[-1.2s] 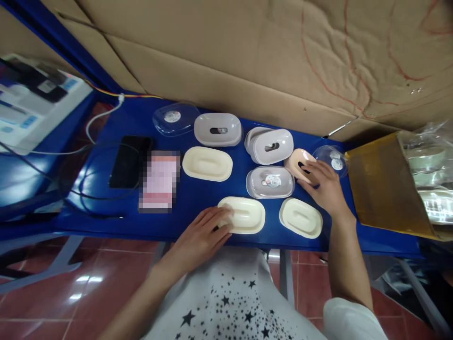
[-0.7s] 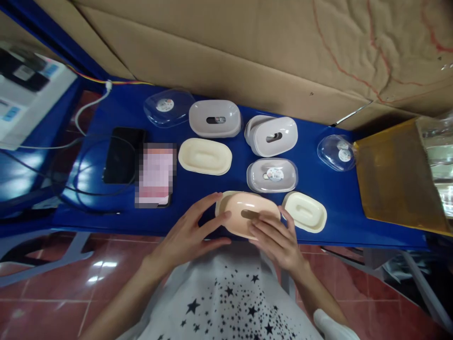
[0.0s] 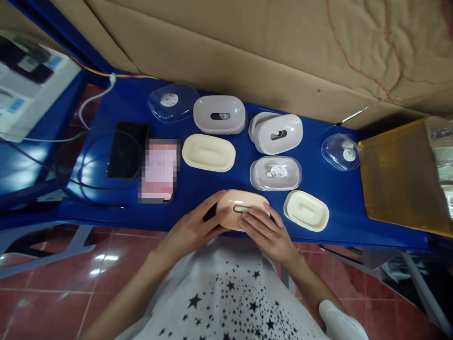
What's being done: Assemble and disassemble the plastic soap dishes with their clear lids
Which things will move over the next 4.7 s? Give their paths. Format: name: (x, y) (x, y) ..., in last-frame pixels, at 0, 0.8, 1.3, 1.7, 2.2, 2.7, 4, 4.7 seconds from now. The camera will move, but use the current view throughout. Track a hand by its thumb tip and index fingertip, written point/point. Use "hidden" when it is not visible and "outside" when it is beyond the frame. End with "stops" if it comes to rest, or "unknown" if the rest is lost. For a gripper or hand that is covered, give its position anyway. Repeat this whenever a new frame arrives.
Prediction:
peach slotted soap dish body: (242, 209) (260, 203) (256, 206) (253, 206) (252, 206) (251, 209) (351, 183) (351, 183)
cream soap dish base: (307, 211) (307, 211) (307, 211) (307, 211) (307, 211) (307, 211) (307, 211) (251, 194)
clear lid with sticker: (341, 151) (347, 151) (259, 204) (255, 204) (254, 204) (252, 207) (355, 181) (355, 181)
left hand: (224, 224)/(231, 209) (242, 218)/(249, 205) (241, 221)/(250, 197) (241, 221)/(247, 197) (238, 220)/(245, 194) (236, 225)/(245, 200) (209, 185)/(217, 168) (221, 136)/(227, 134)
right hand: (251, 229)/(237, 223) (335, 168)/(360, 141) (259, 224)/(256, 197) (256, 224)/(253, 196) (252, 221)/(249, 194) (251, 227)/(249, 200) (288, 197)/(288, 178) (266, 218)/(259, 207)

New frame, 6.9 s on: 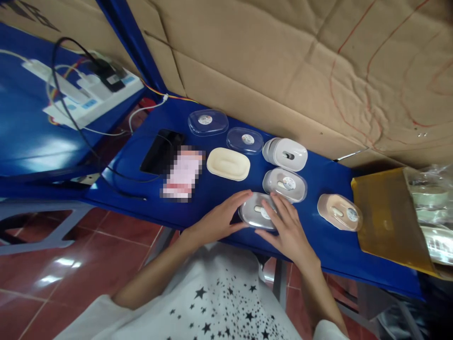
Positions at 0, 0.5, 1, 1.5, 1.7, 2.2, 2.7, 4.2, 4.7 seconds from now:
grey slotted soap dish body: (259, 212) (263, 218) (313, 208) stops
grey slotted soap dish body: (289, 154) (289, 154) (292, 151) (292, 146) (288, 140) (250, 210) (259, 208) stops
grey slotted soap dish body: (268, 150) (268, 150) (268, 150) (268, 150) (268, 150) (268, 150) (281, 146) (297, 141) (315, 160)
clear lid with sticker: (261, 210) (266, 217) (315, 207) stops
left hand: (247, 224)/(253, 194) (251, 230)/(257, 198) (273, 159)/(280, 155) (278, 156)/(283, 149) (272, 157)/(275, 145) (230, 227)/(241, 215) (236, 193)/(244, 184) (265, 157)/(269, 154) (221, 180)/(229, 171)
right hand: (259, 228)/(263, 201) (262, 235)/(271, 210) (313, 226)/(316, 217) (291, 218)/(295, 204) (288, 223)/(290, 210) (278, 214)/(271, 200) (277, 159)/(278, 149) (304, 147)/(300, 146) (315, 168)/(312, 168)

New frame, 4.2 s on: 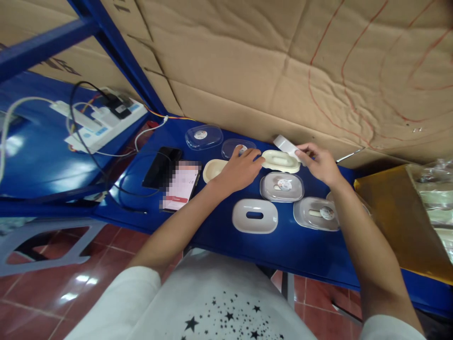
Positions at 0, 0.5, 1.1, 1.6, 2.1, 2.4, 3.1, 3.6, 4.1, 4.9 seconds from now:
cream soap dish base: (216, 171) (225, 176) (223, 180) (217, 183) (224, 201) (207, 201) hidden hidden hidden hidden
grey slotted soap dish body: (255, 216) (255, 216) (255, 216) (251, 216) (255, 213) (239, 211) (232, 215) stops
grey slotted soap dish body: (289, 147) (312, 164) stops
clear lid with sticker: (238, 148) (238, 148) (238, 148) (238, 148) (238, 148) (238, 148) (238, 148) (236, 157) (233, 209) (233, 213)
left hand: (257, 165)/(263, 162) (217, 190)/(225, 181) (221, 195)/(226, 190) (222, 199)/(225, 197) (227, 223)/(234, 213) (220, 225)/(217, 196) (219, 229)/(227, 212) (215, 231)/(215, 207) (221, 226)/(216, 193) (222, 229)/(223, 199)
right hand: (296, 152)/(293, 152) (312, 172)/(310, 172) (247, 162)/(238, 156) (245, 224)/(245, 213) (265, 237)/(250, 219) (248, 232)/(229, 219) (239, 221)/(225, 212) (239, 171)/(232, 150) (239, 227)/(225, 207) (235, 230)/(223, 210)

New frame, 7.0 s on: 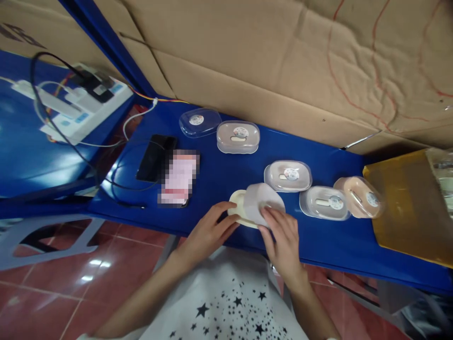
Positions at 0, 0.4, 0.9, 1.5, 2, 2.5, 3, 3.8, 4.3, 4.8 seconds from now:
grey slotted soap dish body: (325, 203) (325, 203) (325, 203) (325, 203) (325, 203) (325, 203) (325, 203) (325, 203) (308, 211) (331, 189)
grey slotted soap dish body: (263, 204) (251, 205) (250, 204) (253, 203) (260, 205) (258, 204) (241, 164) stops
grey slotted soap dish body: (288, 177) (288, 177) (288, 177) (288, 177) (288, 177) (288, 177) (288, 177) (288, 177) (286, 163) (288, 177)
clear lid with sticker: (328, 202) (328, 202) (328, 202) (328, 202) (328, 202) (328, 202) (325, 201) (324, 184) (327, 176) (327, 176)
clear lid with sticker: (200, 122) (200, 122) (203, 121) (250, 201) (258, 205) (255, 203) (234, 162) (231, 159) stops
clear lid with sticker: (290, 174) (290, 174) (290, 174) (290, 174) (290, 174) (290, 174) (290, 174) (291, 159) (293, 146) (293, 146)
left hand: (235, 223)/(241, 219) (229, 219)/(233, 205) (206, 129)/(200, 106) (238, 217)/(255, 194) (252, 225)/(261, 197) (249, 219)/(261, 198) (236, 180)/(245, 158) (293, 164)/(292, 153) (286, 181)/(284, 171) (276, 189)/(278, 187)
right hand: (264, 226)/(262, 207) (248, 227)/(234, 209) (261, 231)/(256, 217) (260, 224)/(265, 203) (265, 227)/(269, 208) (264, 227)/(268, 207) (318, 222)/(332, 205) (323, 194)/(323, 180) (303, 228)/(303, 210) (326, 209)/(325, 192)

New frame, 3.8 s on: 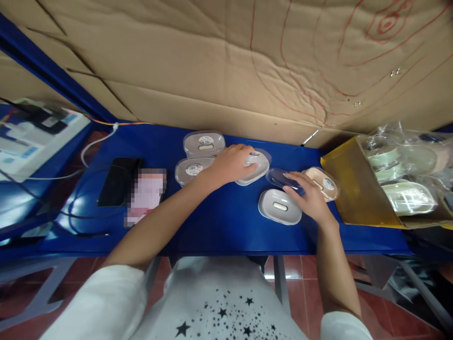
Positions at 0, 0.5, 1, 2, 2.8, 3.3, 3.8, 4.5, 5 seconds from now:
cream soap dish base: hidden hidden hidden hidden (195, 200) (195, 200) (195, 200) (195, 200) (194, 227)
cream soap dish base: hidden hidden hidden (243, 195) (254, 195) stops
grey slotted soap dish body: (280, 207) (279, 205) (291, 182) (286, 149) stops
grey slotted soap dish body: (195, 173) (195, 173) (195, 173) (195, 173) (209, 183) (256, 168) (260, 173) stops
grey slotted soap dish body: (253, 171) (250, 165) (250, 178) (251, 148) stops
clear lid with sticker: (195, 170) (195, 170) (195, 170) (200, 170) (220, 183) stops
clear lid with sticker: (253, 161) (251, 149) (251, 149) hidden hidden hidden hidden hidden hidden
left hand: (255, 165)/(254, 156) (254, 181)/(251, 173) (245, 190)/(248, 188) (194, 183)/(192, 163) (197, 180)/(198, 161) (197, 145)/(202, 131) (171, 154)/(182, 148) (201, 165)/(207, 154) (207, 148)/(207, 148)
right hand: (285, 188)/(285, 175) (274, 221)/(271, 205) (289, 199)/(284, 185) (246, 189)/(234, 185) (221, 194)/(214, 187) (270, 182)/(257, 175) (217, 151)/(203, 143) (215, 140)/(208, 128) (194, 216)/(187, 199)

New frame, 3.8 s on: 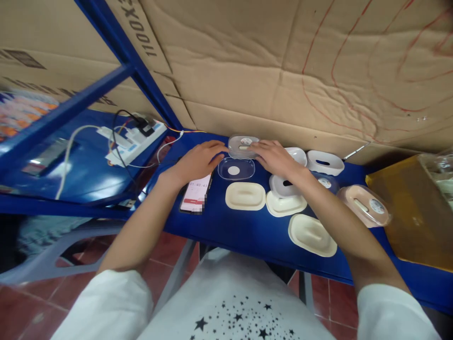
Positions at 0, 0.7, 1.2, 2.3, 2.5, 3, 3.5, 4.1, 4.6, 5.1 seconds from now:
peach slotted soap dish body: (364, 207) (364, 207) (364, 207) (364, 207) (364, 207) (364, 207) (354, 194) (344, 194) (343, 188) (346, 187)
cream soap dish base: (246, 196) (246, 196) (237, 220) (244, 219) (251, 223) (321, 207) stops
grey slotted soap dish body: (243, 147) (244, 158) (246, 149) (232, 147) stops
clear lid with sticker: (368, 205) (368, 205) (368, 205) (368, 205) (368, 205) (368, 205) (364, 193) (364, 178) stops
clear lid with sticker: (244, 144) (248, 143) (253, 146) stops
left hand: (222, 157)/(229, 153) (240, 169)/(246, 160) (248, 155)/(247, 154) (205, 197)/(205, 180) (231, 216)/(233, 193) (268, 231)/(276, 216) (276, 232)/(284, 222) (290, 241)/(298, 234) (275, 232)/(283, 226) (266, 225)/(273, 220)
right hand: (257, 157)/(245, 150) (256, 148)/(250, 137) (233, 213)/(228, 196) (246, 243)/(239, 232) (258, 242)/(246, 236) (324, 227)/(313, 214) (356, 201)/(358, 184) (369, 188)/(370, 179) (335, 198)/(346, 188) (348, 198)/(343, 194)

